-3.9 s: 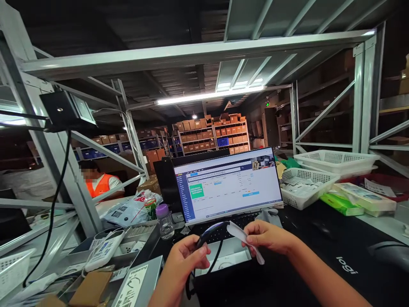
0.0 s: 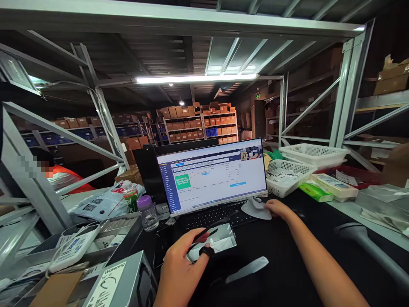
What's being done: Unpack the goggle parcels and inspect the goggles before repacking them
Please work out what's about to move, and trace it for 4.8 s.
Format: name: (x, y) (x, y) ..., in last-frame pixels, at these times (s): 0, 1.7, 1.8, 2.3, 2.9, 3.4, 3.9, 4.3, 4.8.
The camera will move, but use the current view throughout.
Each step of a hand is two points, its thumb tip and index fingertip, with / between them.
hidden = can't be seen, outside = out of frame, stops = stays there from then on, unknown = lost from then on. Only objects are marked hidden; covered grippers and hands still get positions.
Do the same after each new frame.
black goggles: (204, 249) hidden (219, 244) (221, 234) (220, 264) (210, 244) (220, 262) (222, 263) (223, 264)
light grey cleaning cloth: (256, 208) (221, 257) (228, 248) (229, 251) (234, 241) (238, 240) (262, 222) (249, 273) (254, 273)
right hand: (260, 199)/(261, 203) (220, 253)/(243, 260) (226, 240)/(245, 247) (228, 240)/(249, 244) (239, 224)/(252, 233) (242, 220)/(262, 222) (274, 221)/(290, 227) (238, 257)/(251, 252) (245, 265)/(255, 245)

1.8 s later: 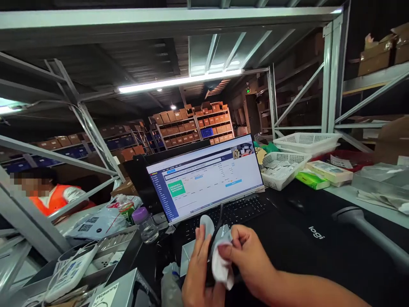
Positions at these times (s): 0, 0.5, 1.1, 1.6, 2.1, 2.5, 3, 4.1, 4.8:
black goggles: (212, 252) (213, 240) (213, 273) (203, 252) (213, 271) (214, 272) (215, 274) (212, 282) (217, 279)
light grey cleaning cloth: (220, 254) (221, 258) (225, 247) (231, 245) (254, 222) (243, 279) (247, 278) (239, 295) (249, 286)
left hand: (214, 260)/(210, 236) (212, 260)/(207, 235) (218, 261)/(212, 235) (199, 255)/(198, 236) (200, 267)/(210, 245) (202, 274)/(212, 251) (198, 276)/(209, 257) (209, 278)/(221, 263) (208, 281)/(221, 262)
right hand: (216, 248)/(239, 251) (217, 248)/(241, 247) (226, 230)/(245, 235) (232, 223)/(254, 222) (265, 220)/(281, 224) (232, 262)/(243, 256) (238, 271)/(248, 248) (235, 301)/(234, 272) (238, 302)/(243, 262)

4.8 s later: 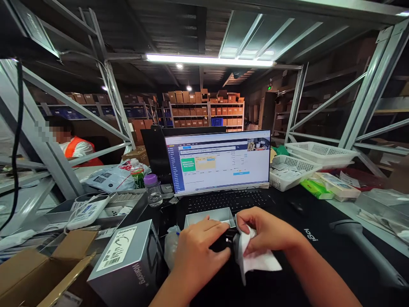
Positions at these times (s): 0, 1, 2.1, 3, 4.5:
black goggles: (226, 241) (229, 237) (213, 219) (220, 220) (217, 210)
light grey cleaning cloth: (252, 253) (261, 240) (220, 240) (231, 237) (224, 234)
left hand: (218, 241)/(231, 230) (213, 235)/(224, 223) (211, 231)/(206, 208) (221, 233)/(217, 213) (219, 231)/(214, 207)
right hand: (241, 263)/(249, 235) (258, 244)/(264, 218) (221, 238)/(239, 244) (236, 223)/(251, 223) (221, 233)/(246, 239)

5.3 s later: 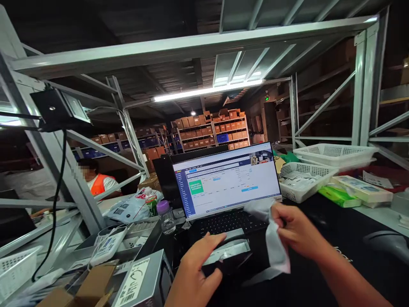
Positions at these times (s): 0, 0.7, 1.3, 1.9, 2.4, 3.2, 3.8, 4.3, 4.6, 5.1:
black goggles: (227, 258) (229, 267) (234, 277) (236, 274) (232, 272) (233, 271) (235, 268) (235, 268) (233, 269) (238, 224)
light grey cleaning cloth: (272, 235) (248, 287) (271, 293) (273, 291) (271, 288) (266, 278) (267, 278) (275, 286) (270, 272) (251, 248)
left hand: (212, 263)/(224, 237) (228, 264)/(236, 254) (222, 273)/(235, 258) (222, 279)/(237, 263) (220, 276)/(235, 261) (222, 268)/(233, 256) (220, 269)/(235, 253) (218, 266)/(229, 252) (213, 265)/(225, 252) (208, 251)/(206, 226)
right hand: (272, 230)/(284, 231) (249, 277)/(259, 269) (260, 299)/(272, 271) (270, 300)/(277, 271) (261, 305)/(273, 267) (257, 285)/(272, 252) (260, 285)/(273, 254) (269, 301)/(281, 262) (265, 280)/(281, 256) (247, 240)/(263, 237)

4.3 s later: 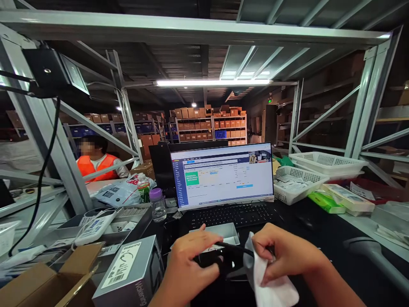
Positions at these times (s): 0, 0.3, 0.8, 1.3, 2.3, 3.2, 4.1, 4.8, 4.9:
black goggles: (230, 258) (228, 260) (235, 218) (223, 233) (235, 234) (235, 249) (224, 250) (233, 256) (235, 258)
light grey cleaning cloth: (267, 278) (263, 265) (246, 241) (233, 272) (226, 262) (259, 249) (275, 220) (257, 285) (262, 284)
left hand: (212, 255)/(225, 243) (208, 254)/(221, 242) (203, 241)/(204, 216) (213, 258)/(216, 234) unknown
right hand: (259, 292)/(274, 257) (258, 272)/(274, 251) (243, 234)/(259, 232) (227, 259)/(246, 265) (228, 254)/(255, 259) (250, 226)/(268, 226) (271, 218)/(295, 221) (252, 288)/(268, 258) (256, 291)/(271, 258)

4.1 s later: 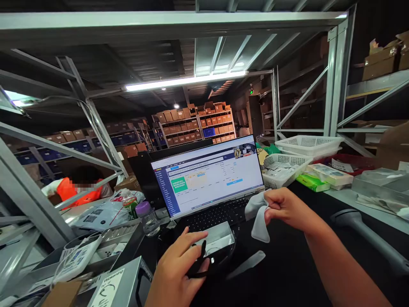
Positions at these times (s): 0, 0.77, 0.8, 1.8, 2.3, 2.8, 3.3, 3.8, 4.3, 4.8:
black goggles: (212, 258) (221, 263) (223, 264) (217, 263) (226, 274) (228, 273) (225, 276) (225, 279) (225, 276) (227, 274)
light grey cleaning cloth: (258, 216) (246, 289) (251, 287) (220, 284) (258, 248) (252, 293) (250, 289) (253, 294) (249, 286) (249, 282)
left hand: (202, 256)/(201, 263) (213, 279)/(224, 279) (214, 279)/(224, 281) (210, 264)/(218, 272) (210, 270)/(212, 280) (219, 275)/(228, 284) (214, 272)/(221, 282) (215, 274)/(219, 285) (213, 276)/(216, 285) (221, 279)/(224, 284)
right hand: (254, 215)/(278, 213) (241, 294)/(256, 256) (245, 296)/(259, 255) (223, 286)/(242, 262) (260, 257)/(272, 227) (243, 291)/(261, 266) (245, 299)/(259, 259) (247, 305)/(259, 264) (249, 297)/(262, 256) (249, 293)/(267, 256)

